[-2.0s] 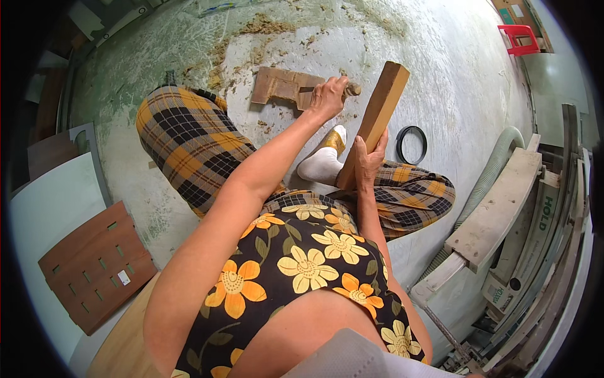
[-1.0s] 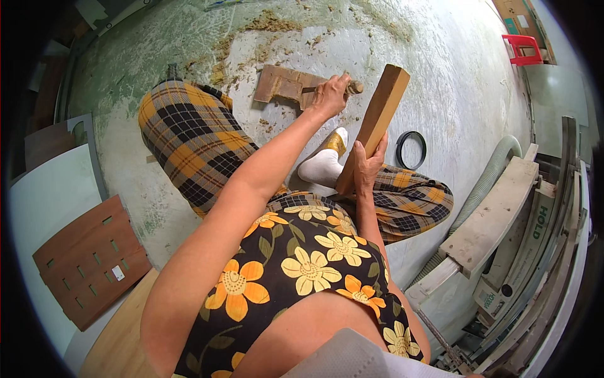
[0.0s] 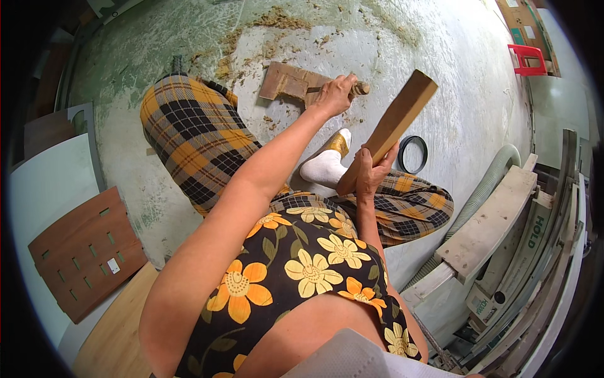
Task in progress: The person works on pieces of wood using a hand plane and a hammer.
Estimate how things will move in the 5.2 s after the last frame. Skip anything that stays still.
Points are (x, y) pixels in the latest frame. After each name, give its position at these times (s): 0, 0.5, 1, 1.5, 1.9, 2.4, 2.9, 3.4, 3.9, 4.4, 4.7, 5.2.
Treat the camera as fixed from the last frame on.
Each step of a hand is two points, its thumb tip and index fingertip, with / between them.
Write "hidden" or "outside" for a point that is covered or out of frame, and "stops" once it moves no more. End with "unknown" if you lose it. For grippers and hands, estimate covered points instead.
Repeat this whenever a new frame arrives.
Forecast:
long wooden block used as a mallet: (391, 129) (390, 128) (399, 139) (387, 132) (382, 131) (384, 129) (371, 128) (382, 131) (383, 130) (398, 138) (381, 129) (367, 129)
right hand: (365, 149)/(393, 136) (362, 151)/(392, 136) (366, 150)/(397, 142) (363, 148)/(391, 137) (359, 148)/(388, 135) (360, 149)/(388, 136) (352, 148)/(381, 132) (361, 146)/(388, 134) (359, 148)/(388, 134) (364, 149)/(395, 140) (356, 148)/(387, 135) (350, 144)/(380, 132)

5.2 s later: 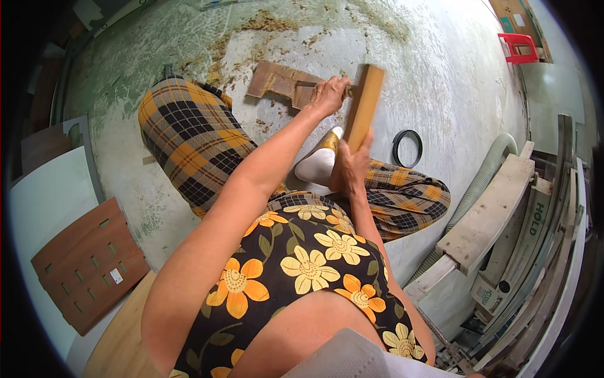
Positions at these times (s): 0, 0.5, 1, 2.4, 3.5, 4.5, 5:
long wooden block used as a mallet: (360, 124) (367, 127) (354, 128) (358, 124) (355, 125) (358, 122) (378, 110)
wooden-handled chisel: (330, 88) (313, 57) (264, 64) (304, 75) (311, 76) (317, 77) (322, 80)
left hand: (339, 93)/(347, 82) (328, 60)/(324, 48) (275, 60)/(263, 49) (318, 78)/(313, 69) (327, 79)/(319, 67) (332, 79)/(325, 65) (336, 84)/(331, 71)
right hand: (344, 140)/(373, 126) (353, 139)/(372, 128) (346, 133)/(350, 126) (349, 130)/(359, 122) (346, 133)/(358, 122) (345, 137)/(366, 120) (353, 136)/(388, 118)

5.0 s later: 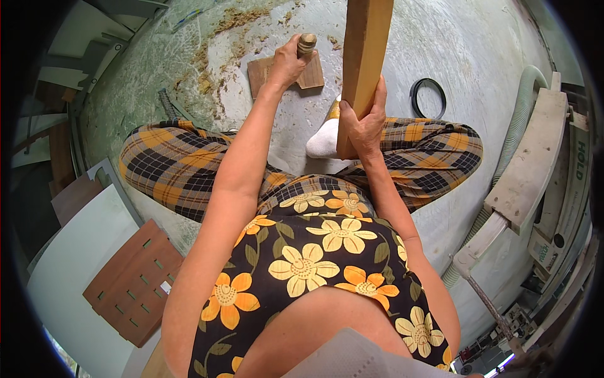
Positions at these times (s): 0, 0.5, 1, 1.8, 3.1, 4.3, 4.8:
long wooden block used as a mallet: (362, 66) (350, 64) (361, 65) (369, 66) (344, 76) (352, 78) (352, 78)
wooden-handled chisel: (300, 53) (305, 54) (310, 52) (312, 52) (309, 56) (289, 46) (296, 51)
left hand: (316, 52)/(307, 40) (317, 54)/(312, 42) (321, 54)/(318, 41) (324, 55)/(321, 41) (324, 58)/(323, 46) (305, 48)/(297, 38) (310, 53)/(303, 44)
right hand: (343, 103)/(377, 72) (334, 104)/(366, 66) (340, 99)/(372, 62) (345, 96)/(387, 64) (337, 101)/(366, 67) stops

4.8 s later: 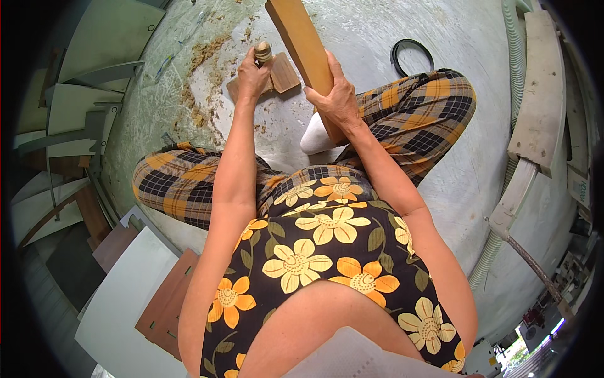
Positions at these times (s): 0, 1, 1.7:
long wooden block used as a mallet: (311, 64) (297, 64) (308, 55)
wooden-handled chisel: (261, 60) (268, 63) (273, 61)

